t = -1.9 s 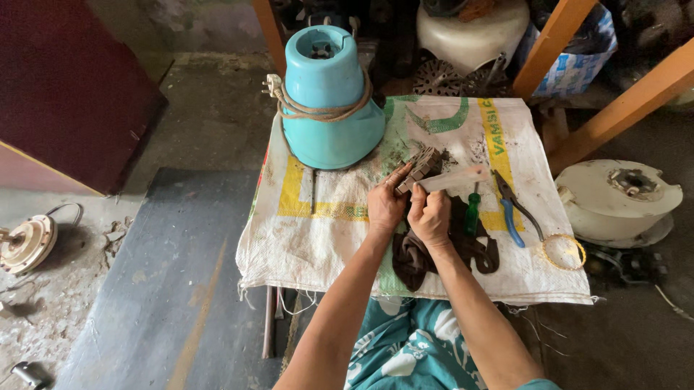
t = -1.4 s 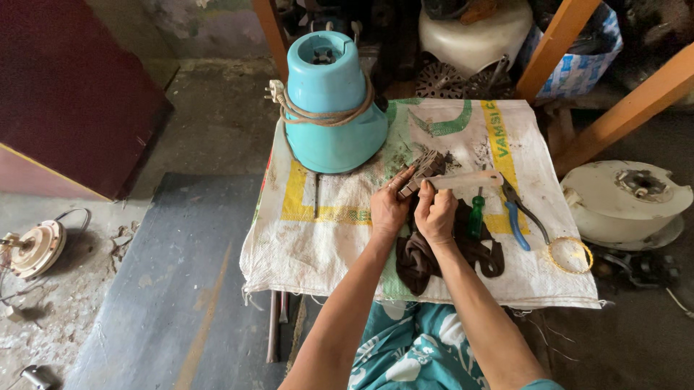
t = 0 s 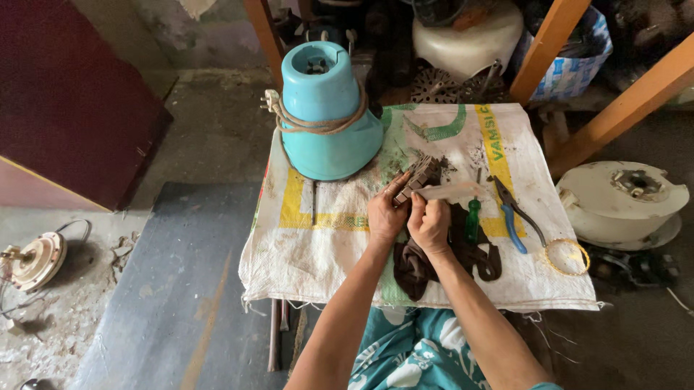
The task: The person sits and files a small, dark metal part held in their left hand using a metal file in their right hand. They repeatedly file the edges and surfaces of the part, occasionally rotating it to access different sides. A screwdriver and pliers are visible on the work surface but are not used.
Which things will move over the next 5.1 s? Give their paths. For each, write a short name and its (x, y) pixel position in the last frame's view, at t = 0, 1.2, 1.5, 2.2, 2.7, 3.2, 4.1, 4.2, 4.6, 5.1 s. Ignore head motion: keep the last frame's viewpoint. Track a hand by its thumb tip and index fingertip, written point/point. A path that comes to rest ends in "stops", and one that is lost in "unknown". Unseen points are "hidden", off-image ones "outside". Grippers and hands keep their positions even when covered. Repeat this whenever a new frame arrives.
flat metal file: (447, 192) (465, 176) (458, 169) (462, 172) (467, 183) (460, 179) (491, 184) (488, 187) (464, 194) (456, 186)
right hand: (415, 195)/(421, 198) (426, 185)/(435, 198) (420, 185)/(427, 194) (424, 185)/(431, 196) (428, 186)/(430, 197) (422, 188)/(431, 201) (455, 186)/(453, 188) (452, 189)/(451, 190) (431, 196)/(428, 198) (425, 191)/(428, 193)

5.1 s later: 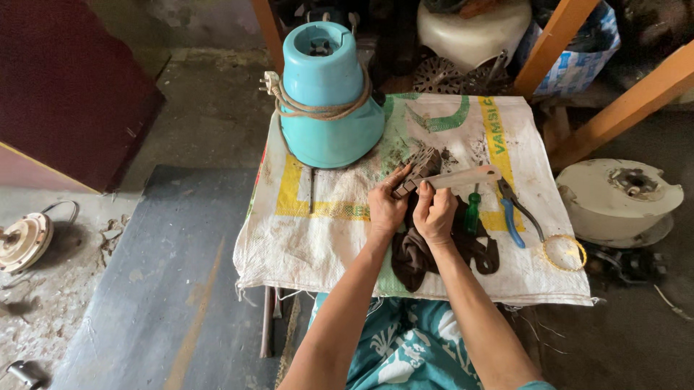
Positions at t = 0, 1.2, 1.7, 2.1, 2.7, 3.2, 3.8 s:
flat metal file: (457, 179) (455, 181) (443, 185) (454, 182) (440, 183) (450, 183) (456, 187)
right hand: (424, 183)/(427, 185) (421, 184)/(426, 188) (413, 188)/(418, 189) (419, 184)/(428, 198) (412, 190)/(417, 193) (416, 187)/(424, 189) (422, 187)/(427, 189)

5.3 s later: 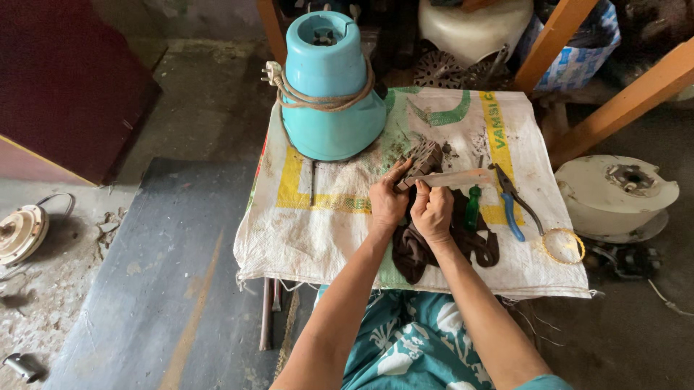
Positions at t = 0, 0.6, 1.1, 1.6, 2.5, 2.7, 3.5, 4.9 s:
flat metal file: (452, 179) (455, 180) (441, 178) (454, 179) (470, 165) (467, 161) (471, 166) (463, 172)
right hand: (419, 181)/(423, 180) (423, 180)/(426, 180) (414, 183)/(419, 183) (422, 180)/(425, 180) (431, 170)/(438, 187) (430, 170)/(437, 183) (431, 172)/(437, 186) (423, 178)/(434, 193)

